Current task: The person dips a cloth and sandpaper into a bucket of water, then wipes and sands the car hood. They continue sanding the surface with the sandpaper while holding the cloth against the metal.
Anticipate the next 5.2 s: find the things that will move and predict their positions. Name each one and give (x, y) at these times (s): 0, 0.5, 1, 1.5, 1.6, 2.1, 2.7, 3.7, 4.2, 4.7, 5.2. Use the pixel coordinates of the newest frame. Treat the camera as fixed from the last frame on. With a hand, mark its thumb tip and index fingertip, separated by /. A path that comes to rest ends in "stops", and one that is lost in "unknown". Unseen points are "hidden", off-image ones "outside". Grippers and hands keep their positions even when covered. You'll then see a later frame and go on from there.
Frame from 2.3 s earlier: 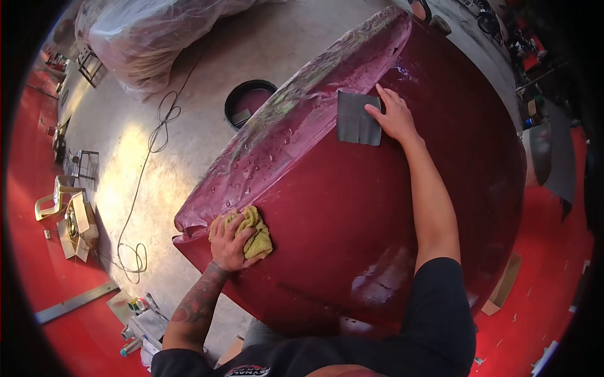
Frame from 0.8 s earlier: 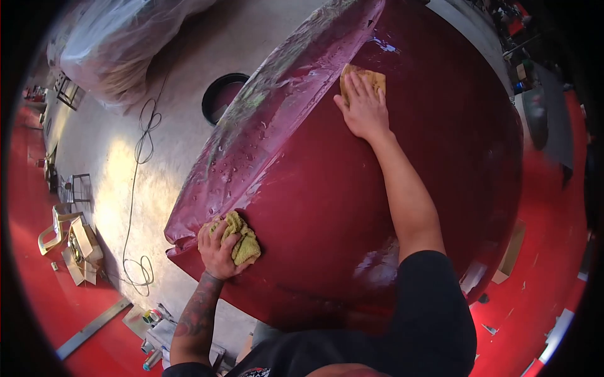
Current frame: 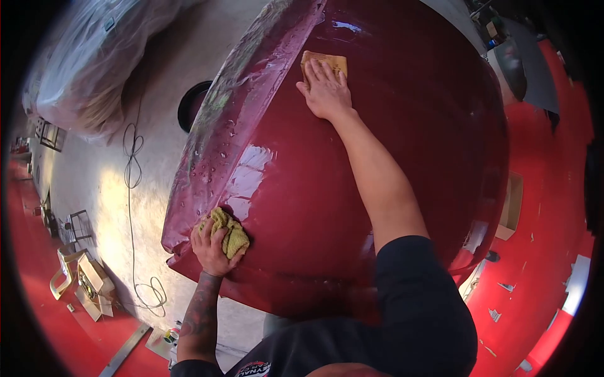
sandpaper sheet with tan backing: (325, 73) (310, 95) (356, 120) (387, 126) (306, 138) (358, 108) (337, 120) (362, 156) (398, 155) (424, 176) (425, 159)
right hand: (298, 85)/(310, 63) (282, 109)/(298, 83) (323, 129)/(344, 106) (356, 122)/(380, 109) (272, 155)/(290, 125) (326, 107)/(351, 91) (310, 131)/(332, 107) (329, 166)/(351, 141) (367, 158)/(391, 139) (398, 172)/(421, 160) (401, 156)/(419, 143)

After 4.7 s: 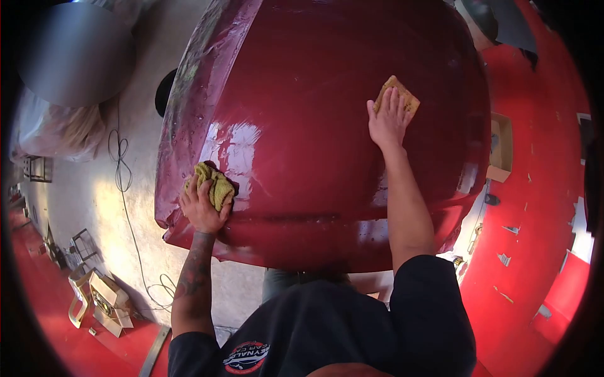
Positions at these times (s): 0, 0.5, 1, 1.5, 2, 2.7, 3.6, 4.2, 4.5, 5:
sandpaper sheet with tan backing: (396, 101) (393, 85) (387, 83) (360, 73) (343, 134) (423, 136) (279, 208) (218, 203) (306, 205) (261, 201)
crumpled yellow cloth: (210, 187) (211, 188) (211, 188) (212, 187) (211, 187) (211, 187) (209, 188) (194, 236) (196, 235) (193, 239)
left hand: (229, 195)/(209, 178) (229, 196)/(209, 178) (228, 195)/(209, 178) (229, 195)/(208, 179) (229, 196)/(207, 178) (226, 197)/(208, 178) (224, 193)/(208, 177) (207, 240)/(189, 232) (216, 238)/(194, 230) (213, 239)/(191, 232)
right hand: (368, 101)/(390, 88) (368, 85)/(384, 72) (363, 87)/(378, 71) (335, 82)/(349, 62) (318, 150)/(331, 121) (399, 135)/(417, 122) (262, 227)/(265, 200) (226, 228)/(211, 204) (312, 225)/(288, 208) (279, 219)/(247, 209)

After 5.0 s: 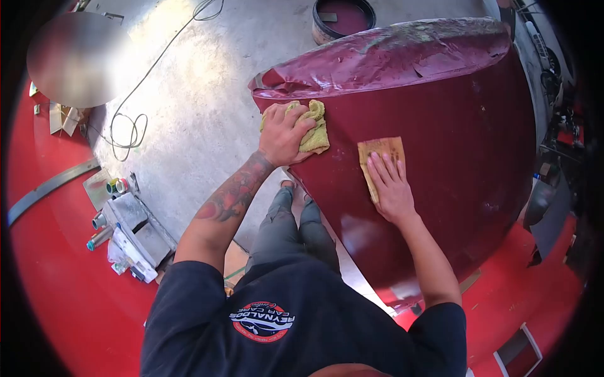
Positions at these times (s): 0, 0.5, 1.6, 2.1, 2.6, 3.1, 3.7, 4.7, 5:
sandpaper sheet with tan backing: (382, 167) (380, 159) (376, 102) (354, 97) (343, 107) (386, 114) (439, 107) (509, 157) (503, 103)
crumpled yellow cloth: (299, 128) (298, 128) (296, 127) (296, 126) (301, 125) (309, 122) (328, 124) stops
left hand: (316, 149)/(313, 122) (317, 148)/(313, 123) (316, 146)/(312, 120) (316, 147)/(313, 120) (317, 147)/(313, 120) (325, 142)/(320, 116) (336, 144)/(338, 116) (338, 147)/(325, 116) (336, 145)/(324, 114)
right hand: (374, 190)/(369, 160) (373, 184)/(366, 153) (360, 124)/(362, 90) (335, 119)/(338, 87) (330, 136)/(332, 103) (354, 125)/(376, 99) (415, 104)/(434, 91) (509, 139)/(513, 149) (497, 93)/(503, 92)

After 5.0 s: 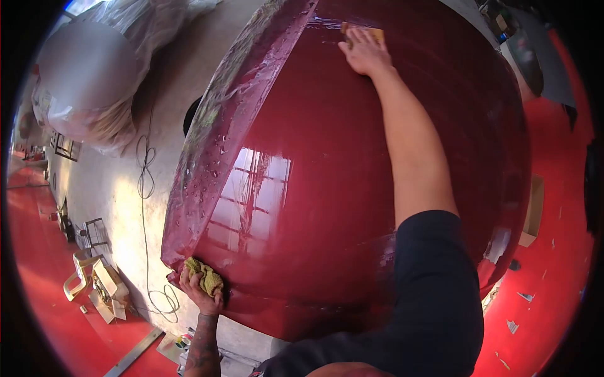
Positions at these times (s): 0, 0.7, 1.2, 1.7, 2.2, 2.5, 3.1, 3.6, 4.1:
sandpaper sheet with tan backing: (363, 40) (336, 51) (353, 87) (490, 171) (340, 160) (417, 172) (406, 218) (431, 281) (354, 288)
right hand: (341, 44)/(351, 28) (312, 62)/(323, 42) (318, 95)/(341, 73) (473, 160)/(488, 155) (309, 177)/(330, 141) (383, 168)/(414, 150) (373, 216)/(407, 200) (402, 274)/(432, 264) (328, 296)/(350, 277)

